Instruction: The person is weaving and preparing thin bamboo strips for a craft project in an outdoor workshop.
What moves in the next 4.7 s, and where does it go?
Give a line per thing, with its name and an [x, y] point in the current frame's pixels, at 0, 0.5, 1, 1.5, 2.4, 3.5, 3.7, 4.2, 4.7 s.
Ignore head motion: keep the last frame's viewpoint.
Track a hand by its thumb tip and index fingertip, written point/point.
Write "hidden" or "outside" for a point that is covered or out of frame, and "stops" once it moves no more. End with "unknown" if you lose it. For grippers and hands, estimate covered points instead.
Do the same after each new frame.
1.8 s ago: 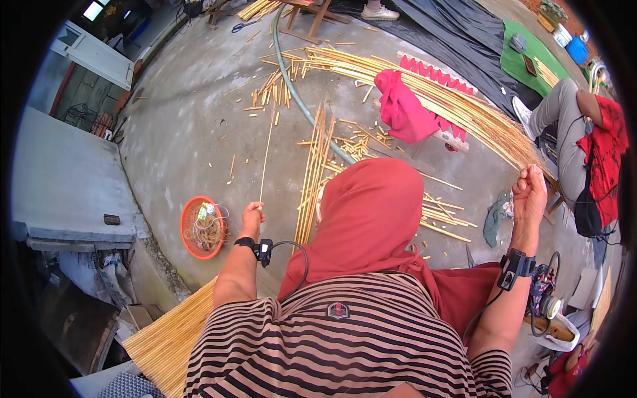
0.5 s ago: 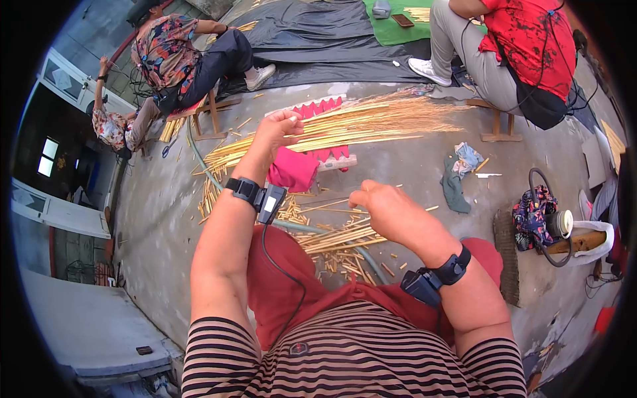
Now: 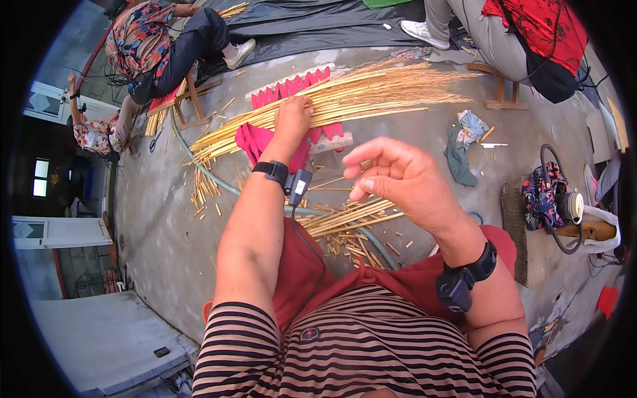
reed stalk with feathery tassel: hidden hidden hidden hidden hidden hidden [279, 100] [301, 129] [269, 196]
left hand: [311, 110]/[309, 103] [350, 81]/[360, 91] [358, 117]/[374, 129] [344, 142]/[349, 136] [281, 111]/[282, 103] [304, 101]/[306, 97] [308, 99]/[314, 92] [271, 148]/[281, 136] [283, 196]/[282, 181]
right hand: [363, 187]/[349, 164] [398, 144]/[391, 101] [404, 143]/[396, 91] [393, 164]/[383, 90] [362, 142]/[359, 120] [353, 162]/[344, 159] [350, 164]/[342, 161] [413, 103]/[404, 100] [289, 188]/[288, 187]

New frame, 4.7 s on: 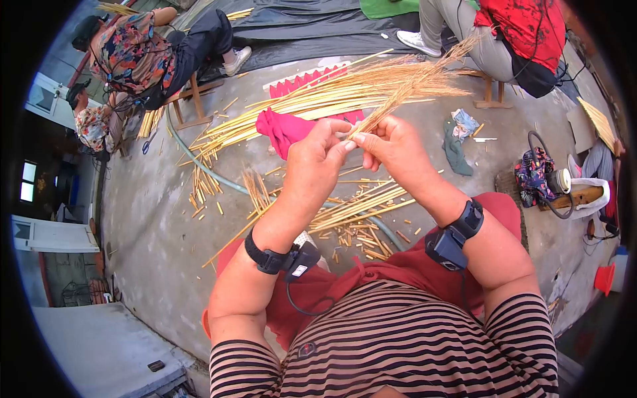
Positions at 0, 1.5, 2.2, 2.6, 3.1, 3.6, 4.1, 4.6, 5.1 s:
reed stalk with feathery tassel: [333, 145] [333, 125] [326, 129] [314, 124] [314, 130] [284, 117] [319, 129] [330, 123] [333, 131]
left hand: [348, 144]/[346, 133] [340, 122]/[344, 122] [335, 128]/[333, 123] [322, 120]/[324, 118] [320, 126]/[323, 125] [291, 113]/[289, 109] [330, 125]/[339, 107] [339, 119]/[338, 120] [341, 128]/[343, 126]
right hand: [358, 134]/[353, 136] [349, 116]/[349, 120] [352, 111]/[349, 113] [359, 104]/[357, 107] [374, 90]/[369, 92] [422, 64]/[418, 61] [350, 109]/[346, 117] [360, 110]/[358, 115] [356, 113]/[352, 114]

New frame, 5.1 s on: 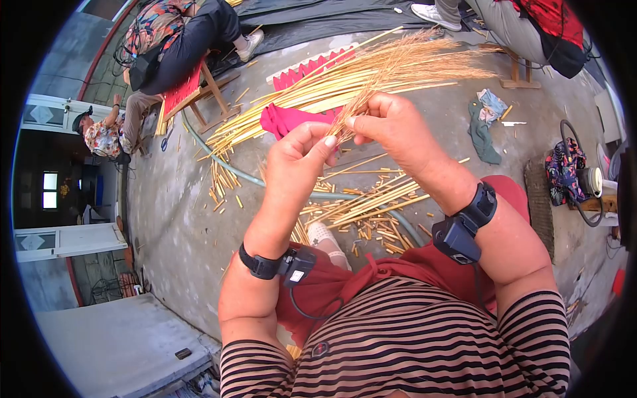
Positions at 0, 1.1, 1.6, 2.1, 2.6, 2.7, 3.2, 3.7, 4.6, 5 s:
reed stalk with feathery tassel: [324, 143] [295, 155] [309, 147] [299, 144] [316, 143] [311, 144] [301, 141] [301, 143] [309, 184] [320, 162]
left hand: [334, 139]/[338, 135] [315, 143]/[313, 137] [317, 140]/[320, 138] [309, 137]/[309, 136] [324, 140]/[322, 139] [320, 140]/[319, 141] [311, 135]/[315, 144] [309, 138]/[311, 145] [328, 99]/[343, 105] [327, 132]/[313, 115]
right hand: [350, 120]/[347, 119] [338, 120]/[337, 117] [340, 132]/[338, 132] [351, 101]/[346, 101] [336, 133]/[333, 135] [340, 128]/[339, 130] [346, 106]/[343, 110] [351, 113]/[350, 119] [314, 182]/[316, 180] [346, 110]/[349, 117]

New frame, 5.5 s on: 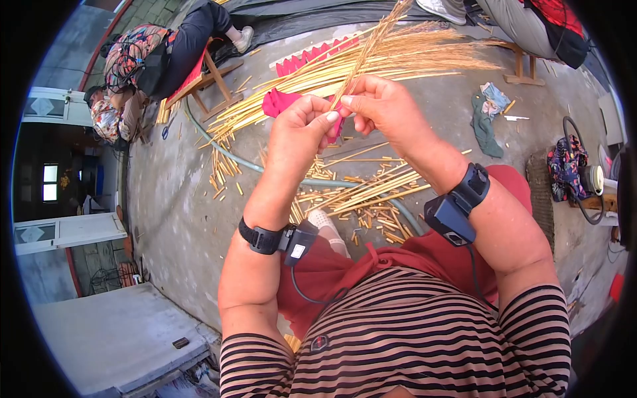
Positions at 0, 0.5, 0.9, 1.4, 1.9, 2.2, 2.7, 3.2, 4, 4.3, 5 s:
reed stalk with feathery tassel: [327, 118] [262, 102] [317, 118] [298, 107] [312, 117] [303, 119] [296, 123] [298, 125] [281, 135] [169, 207] [279, 260]
left hand: [337, 113]/[336, 112] [265, 90]/[274, 95] [324, 113]/[327, 119] [306, 101]/[308, 105] [324, 112]/[326, 116] [314, 112]/[316, 116] [306, 119]/[308, 122] [308, 120]/[310, 122] [306, 114]/[305, 117] [187, 175]/[189, 175] [270, 233]/[271, 237]
right hand: [346, 98]/[343, 101] [374, 73]/[372, 75] [332, 109]/[331, 109] [378, 61]/[378, 68] [362, 81]/[358, 86] [376, 75]/[371, 79] [370, 59]/[362, 67] [370, 72]/[361, 80] [345, 102]/[342, 108] [351, 119]/[348, 124] [394, 192]/[392, 182]

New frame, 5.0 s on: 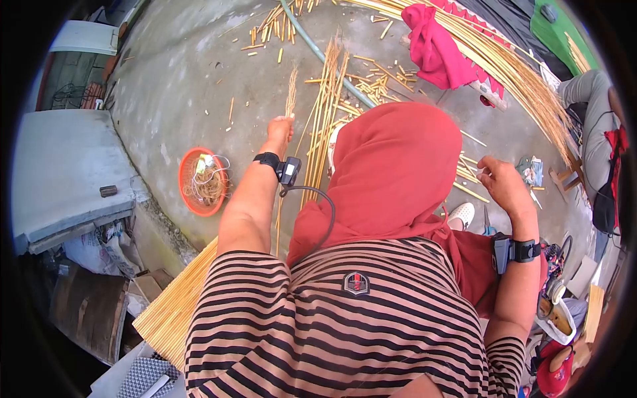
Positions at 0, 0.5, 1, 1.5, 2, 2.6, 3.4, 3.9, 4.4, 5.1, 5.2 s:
reed stalk with feathery tassel: [284, 149] [312, 127] hidden hidden hidden hidden hidden hidden hidden hidden hidden
bright pink cloth: [436, 52] [436, 52] [436, 52] [436, 52] [444, 58] [459, 61] [467, 59] stops
bare yellow reed stalk: [484, 28] [484, 28] [484, 28] [484, 28] [484, 28] [484, 28] [502, 30] [600, 131] [574, 143] [567, 123] [570, 129]
left hand: [294, 116]/[292, 120] [310, 126]/[308, 127] [326, 71]/[312, 68] outside [443, 41]/[455, 36] [441, 49]/[444, 36] [497, 36]/[500, 36] [572, 117]/[583, 119] [554, 121]/[553, 112] [531, 101]/[531, 92] [529, 103]/[528, 93]
right hand: [483, 176]/[484, 166] [481, 173]/[485, 167] [480, 165]/[476, 159] [480, 169]/[474, 162] [485, 175]/[480, 168] [479, 173]/[477, 166] [490, 180]/[485, 175] [565, 135]/[554, 125] [582, 148]/[559, 119] [574, 135]/[562, 118] [581, 140]/[572, 132]

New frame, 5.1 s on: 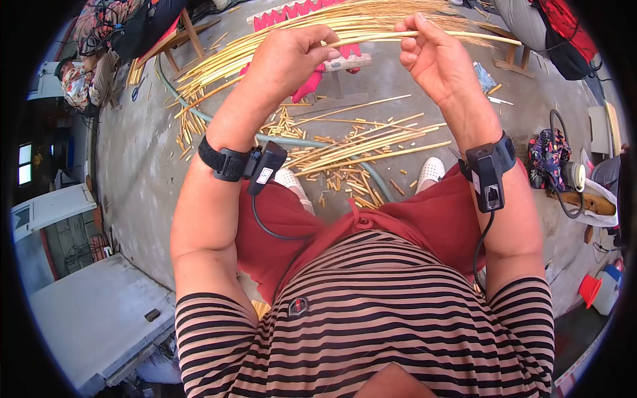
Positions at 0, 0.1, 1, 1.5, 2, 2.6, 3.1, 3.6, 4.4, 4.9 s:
bare yellow reed stalk: [338, 44] [335, 50] [337, 143] [411, 92] [411, 92] hidden hidden hidden hidden hidden
bare yellow reed stalk: [344, 38] [344, 38] [344, 38] [344, 38] [332, 42] [311, 39] [227, 48] [264, 76] [209, 46] [180, 71]
left hand: [332, 52]/[329, 42] [328, 58]/[326, 47] [313, 143]/[312, 137] [335, 54]/[339, 49] [324, 47]/[318, 48] [317, 41]/[318, 38] [185, 3]/outside [230, 21]/[241, 22] [213, 45]/[223, 31] [154, 49]/[158, 49]
right hand: [427, 20]/[403, 18] [434, 16]/[419, 21] [392, 163]/[396, 148] [377, 164]/[379, 147] [360, 162]/[352, 155] [361, 142]/[356, 134] [320, 91]/[298, 102] [310, 143]/[302, 142] [323, 156]/[318, 157] [340, 174]/[345, 171]

